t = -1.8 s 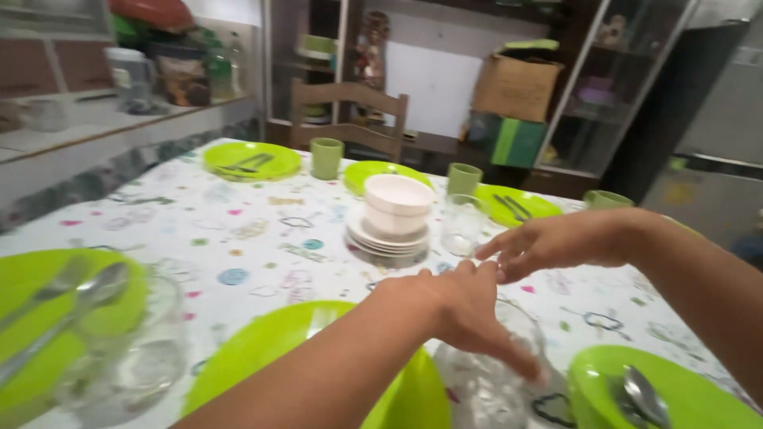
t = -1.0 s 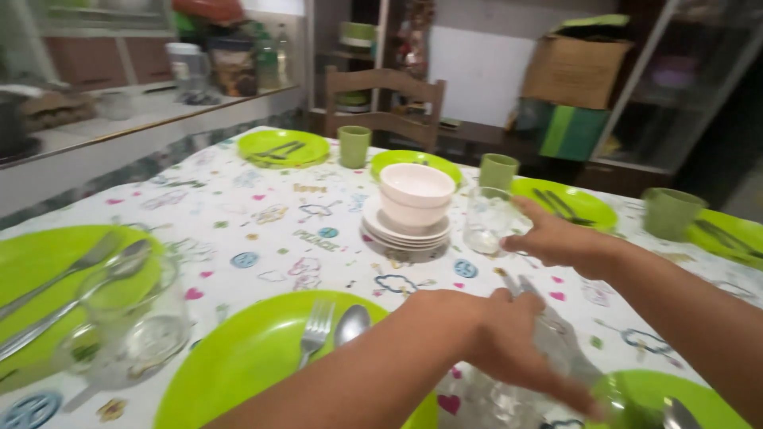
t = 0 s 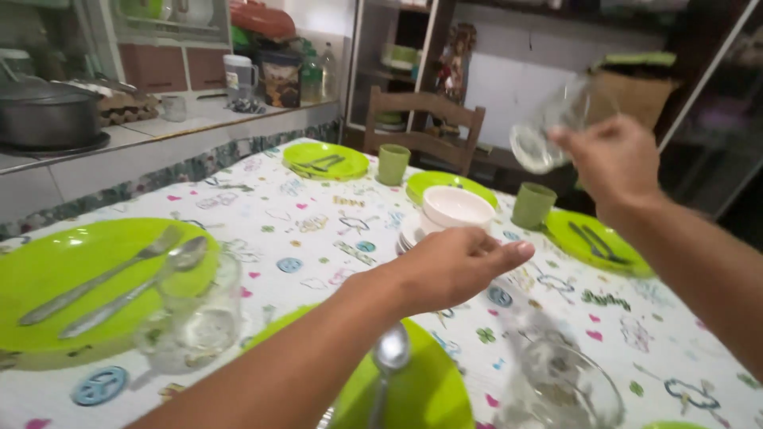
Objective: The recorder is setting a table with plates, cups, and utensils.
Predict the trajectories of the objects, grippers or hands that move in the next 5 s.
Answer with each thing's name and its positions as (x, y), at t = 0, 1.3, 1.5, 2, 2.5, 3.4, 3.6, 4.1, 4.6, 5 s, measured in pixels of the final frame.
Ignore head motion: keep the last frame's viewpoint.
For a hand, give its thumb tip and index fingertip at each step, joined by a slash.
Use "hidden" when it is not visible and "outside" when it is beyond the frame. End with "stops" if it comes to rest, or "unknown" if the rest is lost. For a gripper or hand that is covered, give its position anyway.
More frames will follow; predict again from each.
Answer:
clear glass mug: (553, 129) outside outside outside outside outside outside hidden hidden hidden
left hand: (529, 254)/(494, 264) outside outside outside outside outside outside outside (15, 94)/(48, 103) (92, 156)/(131, 161)
right hand: (554, 139)/(581, 147) outside outside outside outside outside outside outside (52, 74)/(57, 73) (153, 134)/(163, 131)

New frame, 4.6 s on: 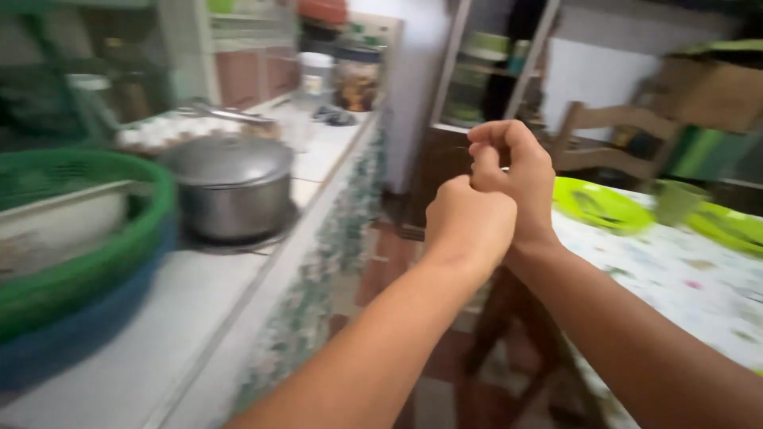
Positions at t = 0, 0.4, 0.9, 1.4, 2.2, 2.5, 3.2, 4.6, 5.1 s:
left hand: (494, 197)/(495, 198) outside outside outside outside outside outside outside/(727, 263) outside
right hand: (483, 144)/(477, 140) outside outside outside outside outside outside outside outside

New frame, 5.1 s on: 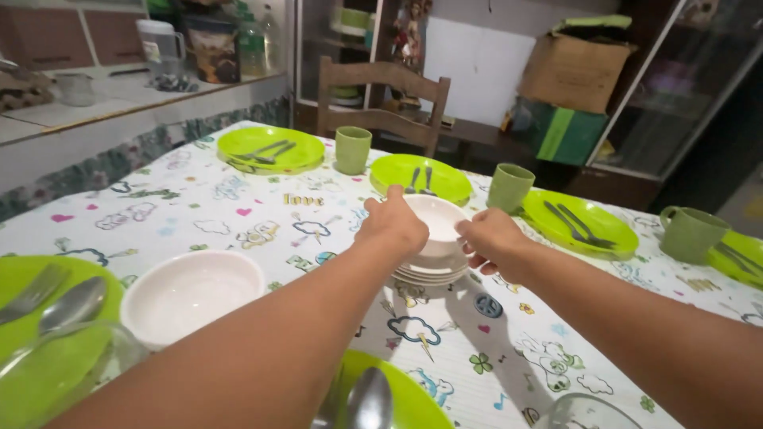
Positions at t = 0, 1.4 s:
white bowl: (434, 229) (565, 344)
left hand: (415, 234)/(398, 191) (552, 421)/(540, 395)
right hand: (460, 229)/(464, 241) (575, 343)/(557, 326)

